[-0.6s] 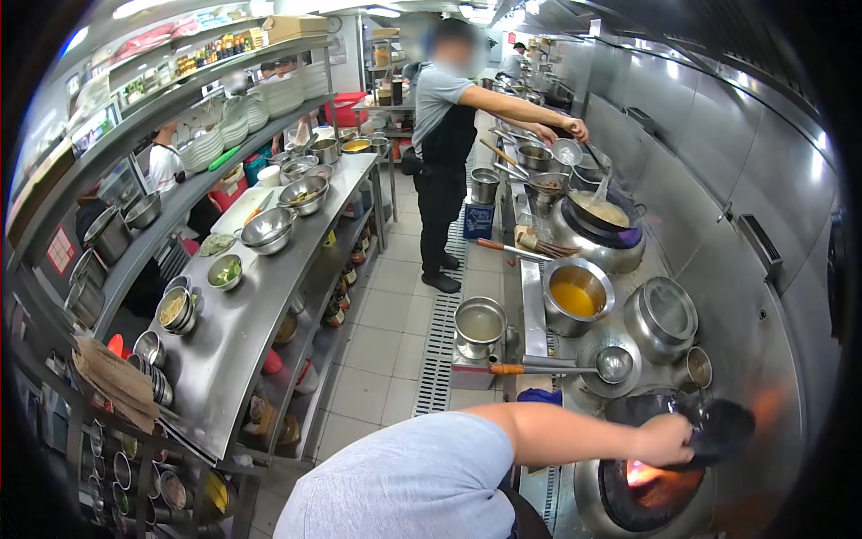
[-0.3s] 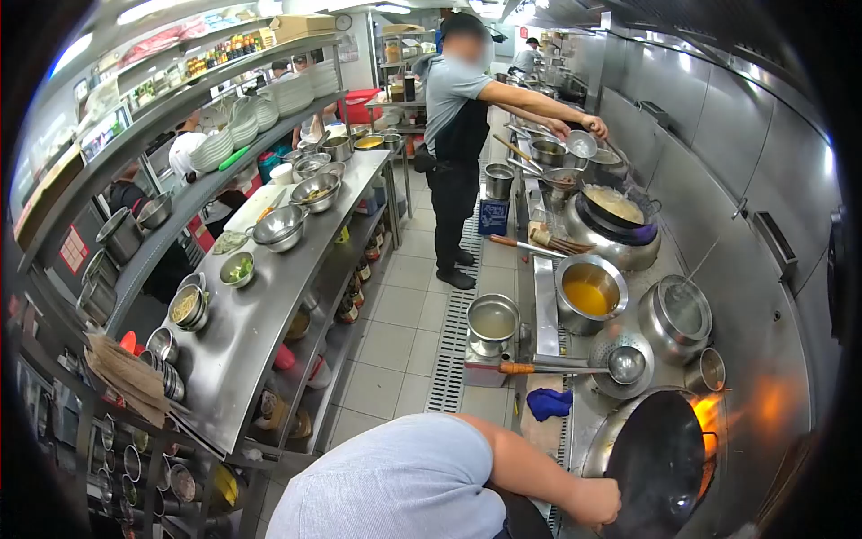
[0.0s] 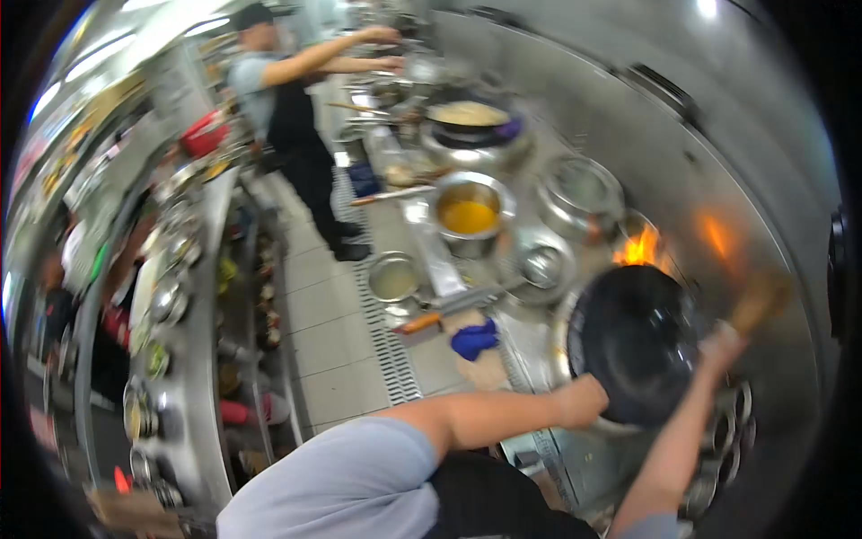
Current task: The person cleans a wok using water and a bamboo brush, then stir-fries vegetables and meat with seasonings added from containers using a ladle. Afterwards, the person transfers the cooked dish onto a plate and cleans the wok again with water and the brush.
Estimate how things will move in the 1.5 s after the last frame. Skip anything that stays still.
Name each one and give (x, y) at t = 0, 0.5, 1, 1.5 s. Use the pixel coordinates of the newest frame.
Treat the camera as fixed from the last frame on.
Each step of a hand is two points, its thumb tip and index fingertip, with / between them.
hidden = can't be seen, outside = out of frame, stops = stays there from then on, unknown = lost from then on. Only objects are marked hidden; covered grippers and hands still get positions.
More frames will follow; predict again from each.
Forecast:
bamboo wok brush: (752, 309) (627, 360) (640, 384) (606, 468)
left hand: (590, 414)/(588, 409) (600, 409)/(590, 401) (598, 407)/(589, 399) (478, 396)/(479, 381)
right hand: (715, 331)/(717, 330) (646, 385)/(647, 358) (656, 401)/(660, 381) (600, 461)/(632, 447)

